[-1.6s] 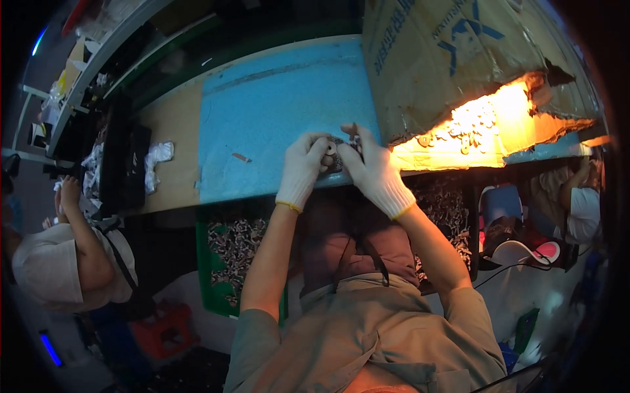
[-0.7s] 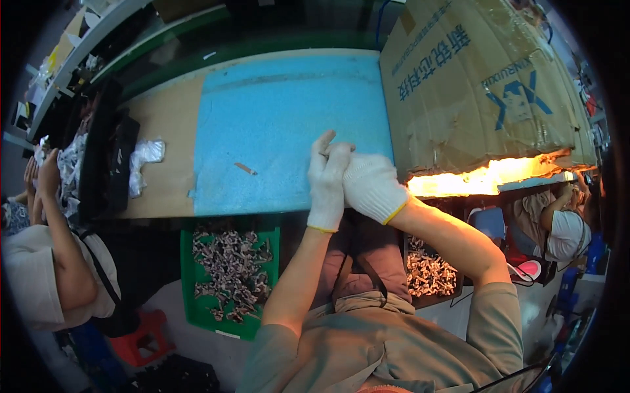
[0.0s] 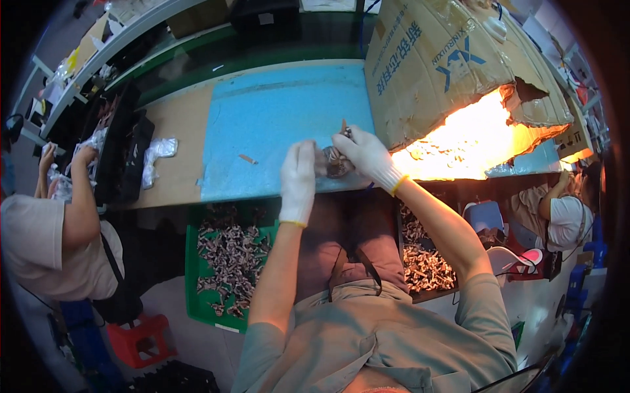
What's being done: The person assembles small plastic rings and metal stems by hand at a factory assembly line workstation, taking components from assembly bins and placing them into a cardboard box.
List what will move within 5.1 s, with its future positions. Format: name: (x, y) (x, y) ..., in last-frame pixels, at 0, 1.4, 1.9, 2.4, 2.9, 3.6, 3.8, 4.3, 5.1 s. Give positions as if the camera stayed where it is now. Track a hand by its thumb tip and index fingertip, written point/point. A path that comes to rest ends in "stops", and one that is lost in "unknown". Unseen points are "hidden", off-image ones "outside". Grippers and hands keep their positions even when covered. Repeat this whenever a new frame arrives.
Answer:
small brown molded figure piece: (338, 152) (229, 245) hidden hidden hidden hidden hidden hidden hidden
left hand: (308, 142)/(318, 145) (244, 258)/(227, 253) (220, 286)/(208, 278) (288, 182)/(291, 170) (302, 161)/(306, 152) (322, 165)/(322, 149) (328, 167)/(326, 148) (324, 167)/(322, 148) (318, 153)/(310, 141)
right hand: (333, 144)/(340, 148) (319, 245)/(319, 238) (355, 236)/(352, 233) (428, 112)/(428, 112) unknown

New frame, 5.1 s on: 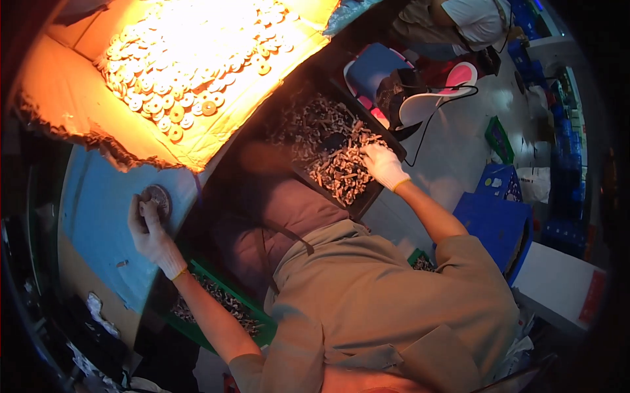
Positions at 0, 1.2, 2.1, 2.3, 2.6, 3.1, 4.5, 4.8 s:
small round plastic ring: (147, 197) (154, 208) (158, 188) hidden hidden hidden hidden hidden
left hand: (146, 204)/(136, 196) (161, 198)/(148, 193) (166, 194)/(150, 187) (166, 196)/(149, 187) (161, 202)/(146, 192) (130, 202)/(136, 181) (183, 283)/(176, 275) (158, 242)/(151, 233)
right hand: (366, 158)/(365, 150) (352, 130)/(355, 119) (152, 202)/(140, 175) (144, 200)/(137, 173) (153, 206)/(150, 192) (173, 202)/(167, 188) (207, 51)/(203, 46) (185, 58)/(187, 59)

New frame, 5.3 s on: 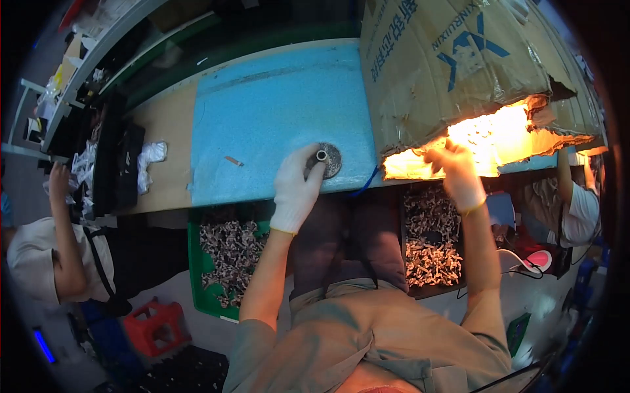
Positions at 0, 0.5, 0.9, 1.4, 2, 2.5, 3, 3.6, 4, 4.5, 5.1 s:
small round plastic ring: (430, 156) (390, 158) (358, 160) (323, 162) (325, 155) (337, 161) (335, 160) stops
left hand: (322, 165)/(314, 147) (321, 166)/(320, 151) (328, 154)/(325, 143) (320, 156)/(320, 147) (329, 157)/(322, 143) (347, 166)/(336, 148) (344, 165)/(334, 148) stops
right hand: (427, 148)/(422, 145) (329, 169)/(324, 158) (355, 185)/(347, 167) (436, 250)/(443, 251) (438, 250)/(446, 253) (436, 267)/(446, 263) (434, 268)/(442, 260) (445, 252)/(448, 255) (436, 257)/(443, 255) (452, 242)/(458, 246) (379, 207)/(383, 183)

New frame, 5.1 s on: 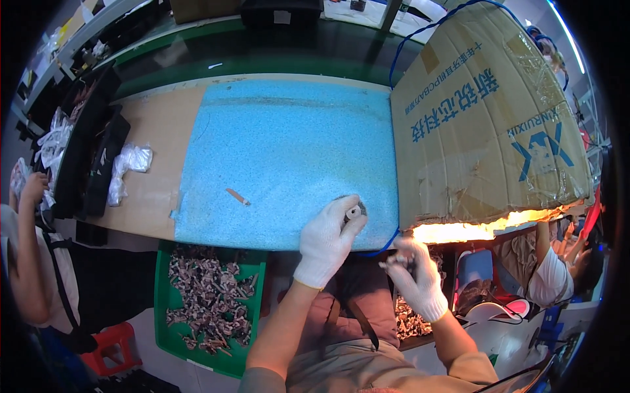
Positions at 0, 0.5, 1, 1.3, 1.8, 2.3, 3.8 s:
small brown molded figure piece: (397, 261) (368, 200) (347, 203) (351, 207) (359, 216) (337, 288) hidden
left hand: (362, 219)/(354, 201) (360, 221)/(356, 200) (352, 217)/(342, 193) (364, 197)/(360, 183) (340, 199)/(341, 186) (332, 294)/(325, 277) (300, 204)/(311, 186)
right hand: (391, 267)/(399, 243) (359, 204)/(365, 182) (357, 212)/(363, 195) (357, 220)/(358, 198) (365, 195)/(368, 185) (340, 266)/(330, 265) (411, 287)/(415, 282)

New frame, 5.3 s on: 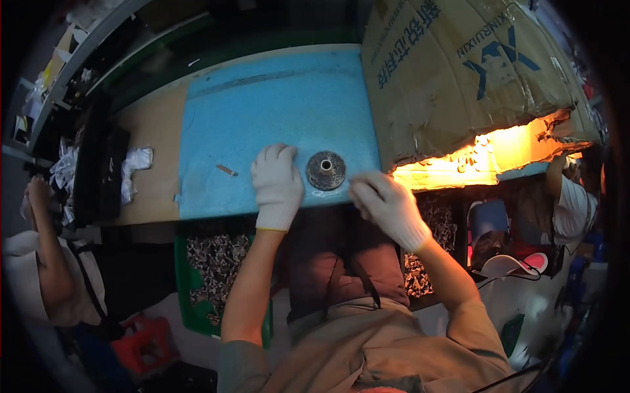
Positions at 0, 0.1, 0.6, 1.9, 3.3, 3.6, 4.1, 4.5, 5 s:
small brown molded figure piece: hidden hidden hidden hidden (343, 161) (329, 152) hidden hidden hidden
left hand: (288, 165)/(290, 151) (290, 165)/(291, 152) (302, 164)/(302, 154) (328, 171)/(320, 158) (333, 175)/(324, 159) (334, 172)/(326, 160) (322, 145)/(305, 131) (314, 146)/(310, 132) (292, 242)/(298, 230)
right hand: (362, 194)/(357, 191) (331, 163)/(330, 164) (328, 161)/(330, 159) (421, 263)/(432, 262) (336, 158)/(337, 132) (324, 146)/(323, 123) (316, 161)/(312, 138) (317, 183)/(315, 153) (289, 238)/(284, 218)

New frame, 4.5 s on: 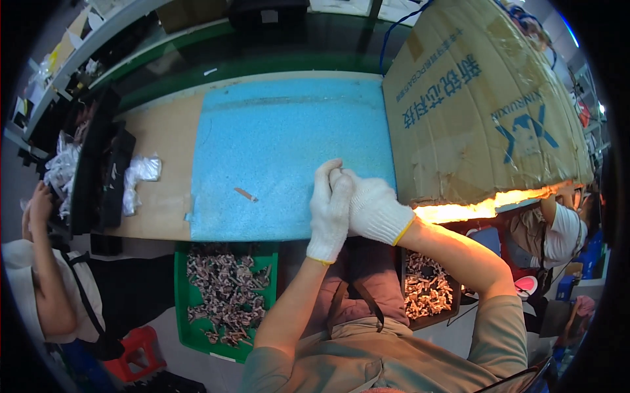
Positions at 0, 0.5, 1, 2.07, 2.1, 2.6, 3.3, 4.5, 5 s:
small round plastic ring: hidden hidden hidden (437, 206) (421, 226) hidden hidden hidden hidden
left hand: (343, 175)/(337, 159) (310, 266)/(315, 254) (226, 313)/(217, 304) (314, 177)/(312, 168) (311, 178)/(309, 168) (325, 175)/(325, 166) (346, 191)/(343, 180) (319, 190)/(307, 173) (349, 199)/(342, 182)
right hand: (338, 209)/(338, 180) (310, 263)/(304, 242) (347, 293)/(338, 280) (446, 202)/(446, 194) (424, 226)/(421, 219) (358, 200)/(351, 193) (405, 245)/(402, 239) (411, 269)/(411, 273) (419, 273)/(427, 274)

